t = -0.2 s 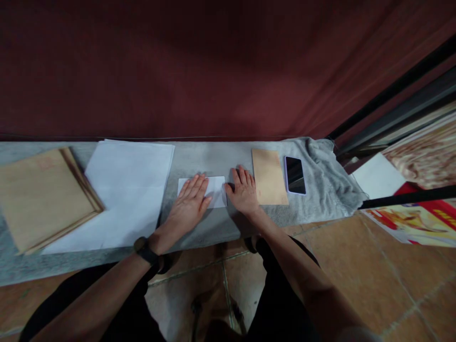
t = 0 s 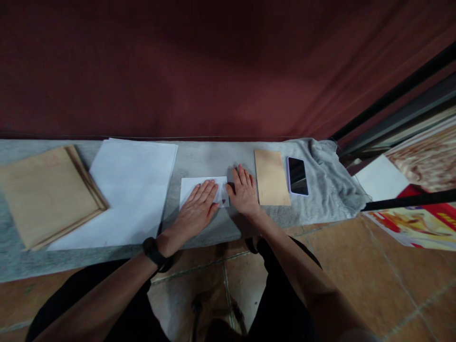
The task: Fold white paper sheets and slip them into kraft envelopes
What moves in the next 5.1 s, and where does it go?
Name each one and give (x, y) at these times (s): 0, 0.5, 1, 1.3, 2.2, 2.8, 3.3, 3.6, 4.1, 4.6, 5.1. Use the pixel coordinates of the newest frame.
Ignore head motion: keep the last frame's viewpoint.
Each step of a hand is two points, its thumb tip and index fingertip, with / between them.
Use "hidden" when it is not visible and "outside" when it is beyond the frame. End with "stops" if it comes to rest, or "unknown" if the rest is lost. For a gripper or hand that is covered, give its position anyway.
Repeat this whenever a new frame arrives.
left hand: (217, 205)/(218, 187) (214, 202)/(213, 185) (208, 199)/(207, 181) (205, 196)/(202, 177) (207, 193)/(206, 175) (215, 199)/(214, 181) (212, 196)/(210, 178) (210, 194)/(208, 177) (209, 194)/(208, 177) (208, 192)/(206, 175) (206, 190)/(201, 172)
right hand: (228, 186)/(232, 170) (218, 196)/(221, 180) (223, 193)/(225, 177) (227, 191)/(228, 176) (223, 192)/(225, 175) (222, 193)/(222, 179) (224, 190)/(226, 176) (225, 190)/(227, 175) (225, 189)/(230, 174) stops

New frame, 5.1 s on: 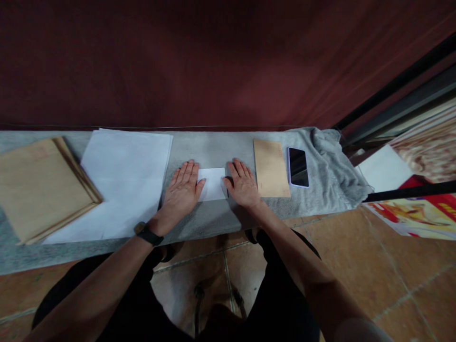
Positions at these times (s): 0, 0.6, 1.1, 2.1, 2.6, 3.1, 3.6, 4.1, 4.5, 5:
left hand: (203, 182)/(198, 164) (219, 196)/(221, 181) (225, 204)/(227, 188) (213, 188)/(218, 172) (208, 185)/(210, 169) (205, 184)/(200, 165) (204, 183)/(197, 163) (204, 184)/(194, 165) (204, 187)/(204, 169) (211, 196)/(213, 178)
right hand: (225, 179)/(229, 164) (225, 179)/(229, 164) (226, 175)/(230, 161) (214, 187)/(215, 170) (210, 196)/(212, 179) (212, 196)/(215, 177) (217, 196)/(217, 177) (226, 195)/(221, 179) (228, 194)/(223, 178) (212, 199)/(211, 180)

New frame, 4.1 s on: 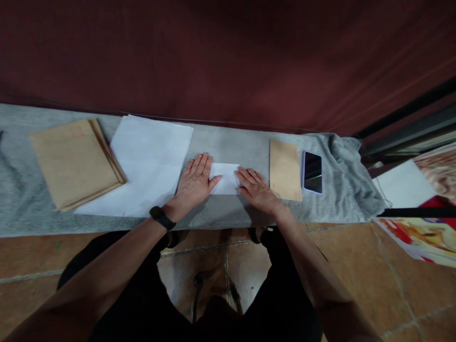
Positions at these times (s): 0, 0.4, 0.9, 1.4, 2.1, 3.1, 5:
folded white paper sheet: (216, 179) (216, 179) (216, 179) (216, 179) (215, 179) (217, 189) (203, 188)
kraft envelope: (82, 162) (82, 162) (82, 162) (82, 162) (82, 162) (82, 162) (31, 127)
left hand: (219, 177)/(211, 157) (219, 180)/(220, 163) (224, 190)/(228, 173) (219, 184)/(218, 165) (210, 172)/(211, 162) (216, 182)/(211, 183) (60, 140)/(37, 154)
right hand: (239, 190)/(235, 175) (240, 190)/(236, 174) (226, 193)/(226, 174) (228, 193)/(231, 174) (227, 195)/(232, 173) (216, 216)/(218, 184) (242, 171)/(244, 157)

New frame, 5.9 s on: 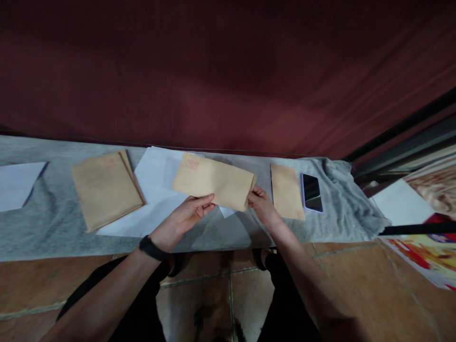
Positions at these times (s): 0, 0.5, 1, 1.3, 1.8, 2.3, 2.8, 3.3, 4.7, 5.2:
folded white paper sheet: (229, 210) (229, 210) (229, 210) (229, 210) (239, 193) (251, 185) (255, 185) (253, 185) hidden hidden
kraft envelope: (214, 181) (216, 197) (217, 199) (198, 190) (192, 195) (190, 194) (194, 197) (198, 196) (208, 197) (214, 191)
left hand: (215, 197)/(211, 193) (227, 218)/(232, 185) (224, 215)/(231, 183) (209, 204)/(207, 167) (201, 214)/(203, 177) (200, 212)/(202, 175) (203, 216)/(208, 178) (207, 217)/(211, 178) (215, 215)/(225, 182) (218, 210)/(225, 180)
right hand: (243, 193)/(241, 191) (245, 196)/(243, 196) (244, 194)/(243, 196) (248, 191)/(255, 184) (250, 192)/(253, 193) (258, 187)/(260, 191) (261, 185)/(261, 189) (256, 185)/(258, 189) (240, 203)/(237, 206) (240, 197)/(240, 198)

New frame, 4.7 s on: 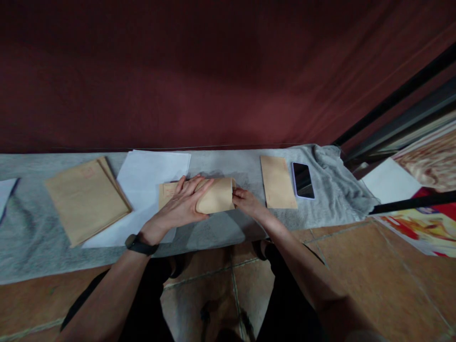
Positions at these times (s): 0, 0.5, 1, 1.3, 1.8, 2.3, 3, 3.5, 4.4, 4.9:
kraft envelope: (197, 197) (202, 190) (212, 176) (212, 180) (214, 187) stops
left hand: (207, 214)/(212, 180) (209, 209)/(211, 178) (210, 189)/(200, 173) (207, 194)/(201, 174) (214, 189)/(214, 175) (228, 213)/(227, 195) (213, 219)/(225, 212) (213, 218)/(223, 212) (205, 213)/(210, 197) (204, 211)/(199, 188)
right hand: (231, 199)/(228, 202) (230, 194)/(230, 194) (224, 201)/(223, 199) (235, 194)/(234, 191) (223, 206)/(219, 192) (223, 195)/(220, 182) (212, 180)/(210, 168) (216, 207)/(212, 197) (219, 226)/(219, 208) (217, 223)/(223, 206)

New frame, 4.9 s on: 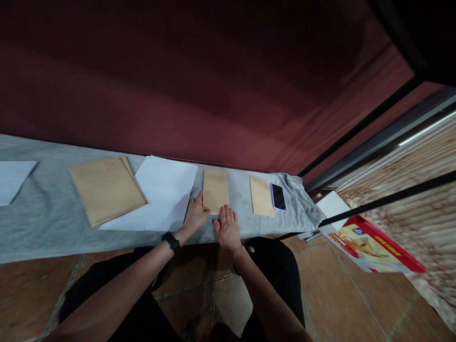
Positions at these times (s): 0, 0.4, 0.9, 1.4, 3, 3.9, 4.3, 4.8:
kraft envelope: (216, 192) (222, 184) (222, 199) (221, 200) (222, 201) (223, 200) (223, 204) (222, 199)
left hand: (207, 210)/(205, 192) (219, 202)/(219, 195) (217, 218)/(214, 213) (214, 221)/(210, 204) (216, 220)/(216, 215) (211, 220)/(216, 214) (212, 220)/(217, 222) (212, 222)/(215, 224)
right hand: (216, 222)/(221, 208) (226, 203)/(222, 199) (215, 217)/(210, 229) (215, 213)/(213, 204) (318, 295)/(321, 298) (216, 195)/(214, 187) (215, 186)/(215, 178) (211, 205)/(207, 195)

